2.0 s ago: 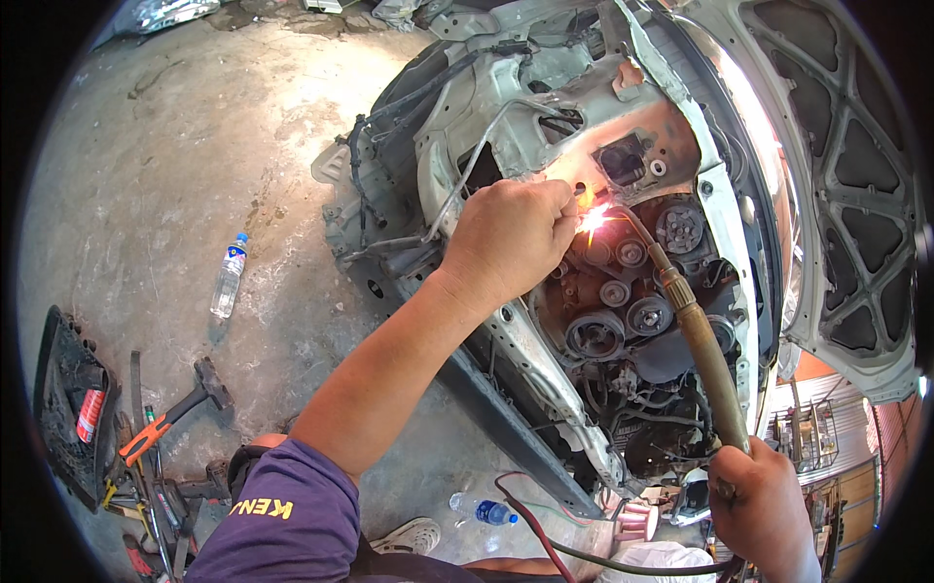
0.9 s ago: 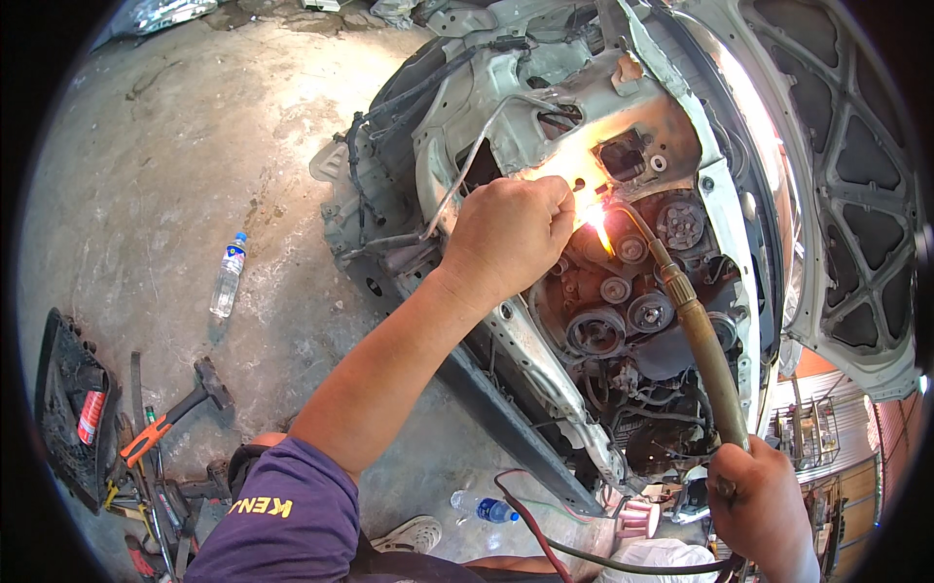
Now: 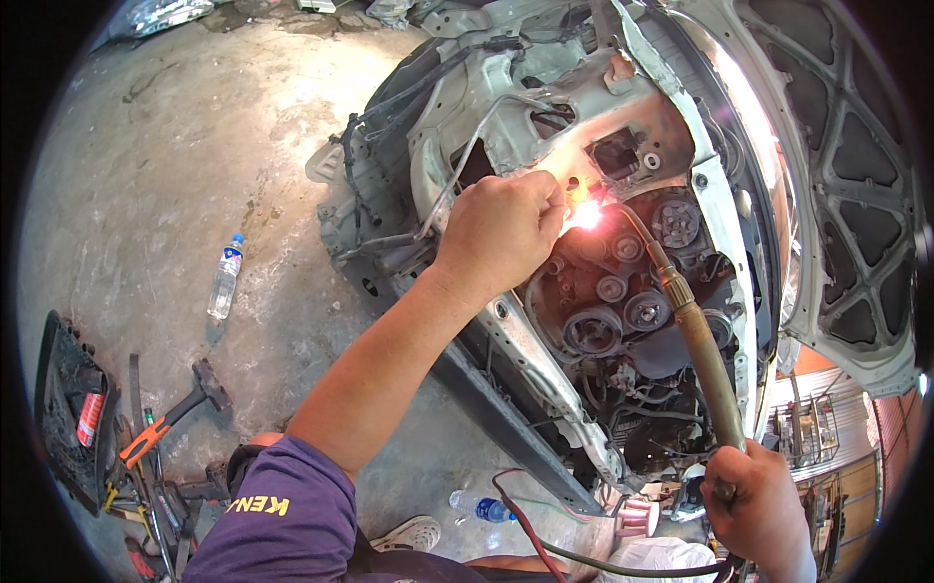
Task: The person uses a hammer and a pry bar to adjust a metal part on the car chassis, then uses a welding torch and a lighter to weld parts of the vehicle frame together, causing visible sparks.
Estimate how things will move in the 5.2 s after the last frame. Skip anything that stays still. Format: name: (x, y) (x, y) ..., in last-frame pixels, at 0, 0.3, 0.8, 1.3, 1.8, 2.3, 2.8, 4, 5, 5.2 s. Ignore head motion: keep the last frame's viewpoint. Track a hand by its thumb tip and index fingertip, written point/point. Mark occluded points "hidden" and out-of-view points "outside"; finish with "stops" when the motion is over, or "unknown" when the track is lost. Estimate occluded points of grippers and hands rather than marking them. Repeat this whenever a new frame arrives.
brass gas welding torch: (690, 321) (689, 319) (688, 316) (689, 317) (745, 288) (715, 292) (704, 290) (551, 335) stops
thin metal filler rod: (574, 206) (571, 203) (570, 203) (569, 205) (576, 194) (575, 181) (570, 182) (630, 226) (600, 195) (601, 200)
left hand: (559, 207)/(548, 205) (555, 208)/(547, 204) (552, 208)/(547, 203) (550, 207)/(544, 203) (559, 199)/(552, 191) (562, 196)/(557, 183) (551, 185)/(544, 183) (631, 224)/(629, 214) (608, 192)/(605, 180) (609, 198)/(604, 187)

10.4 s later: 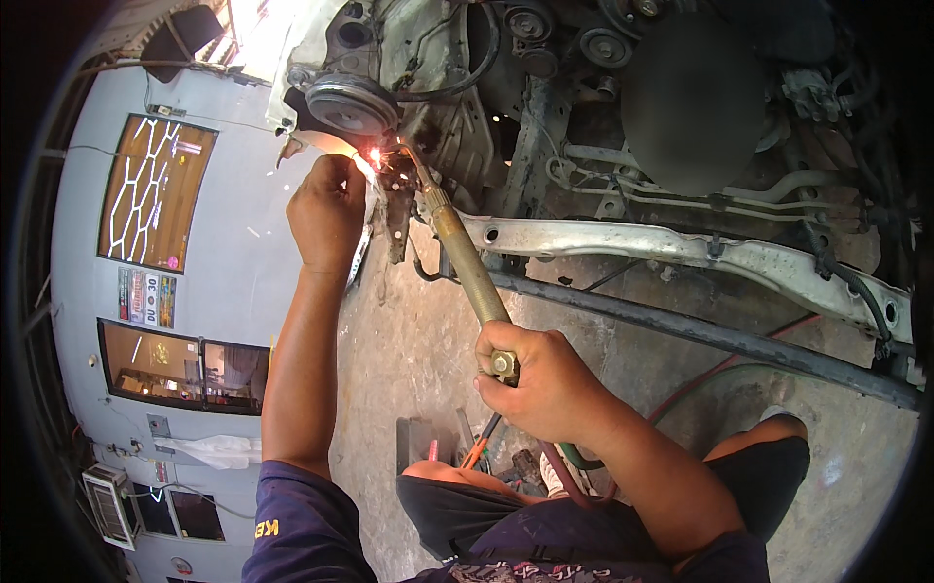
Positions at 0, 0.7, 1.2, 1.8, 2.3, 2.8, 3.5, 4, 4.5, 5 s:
brass gas welding torch: (457, 243) (457, 243) (456, 243) (458, 242) (458, 241) (459, 239) (457, 239) (455, 239) (466, 241) (482, 235)
thin metal filler rod: (359, 154) hidden hidden hidden hidden hidden hidden hidden (377, 167) (397, 186)
left hand: (353, 166)/(347, 169) (356, 166)/(348, 166) (359, 167)/(351, 167) (360, 164)/(354, 168) (356, 161)/(352, 163) (361, 162)/(354, 163) (363, 162)/(356, 166) (364, 163)/(358, 166) (370, 176)/(366, 177) (407, 215)/(401, 211)
right hand: (485, 379)/(489, 365) (487, 380)/(491, 366) (485, 385)/(499, 374) (485, 384)/(499, 371) (481, 378)/(495, 368) (474, 374)/(494, 365) (476, 375)/(493, 367) (475, 376)/(490, 368) (485, 376)/(501, 367) (509, 373)/(525, 366)

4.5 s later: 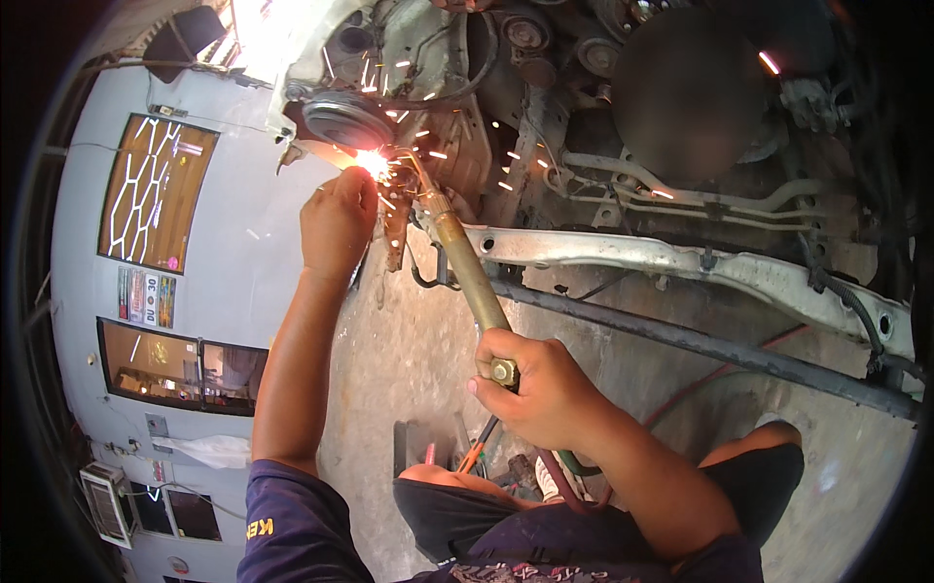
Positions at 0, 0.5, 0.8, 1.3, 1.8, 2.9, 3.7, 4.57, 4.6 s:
brass gas welding torch: (460, 251) (476, 245) (480, 234) (469, 239) (467, 240) (464, 238) (493, 382) (674, 354) (679, 349)
thin metal filler rod: (374, 175) (394, 194) hidden hidden hidden hidden hidden hidden hidden
left hand: (367, 184)/(363, 185) (404, 222)/(398, 219) (467, 306)/(460, 306) (495, 310)/(507, 274) (507, 306)/(510, 266) (508, 304)/(509, 266) (527, 422)/(541, 405) (561, 473)/(571, 452) (562, 479)/(574, 459)
right hand: (477, 384)/(493, 375) (501, 380)/(517, 374) (518, 379)/(530, 368) (514, 377)/(512, 362) (517, 373)/(505, 356) (512, 374)/(504, 355) (566, 478)/(541, 457) (695, 356)/(696, 369) (701, 351)/(702, 364)

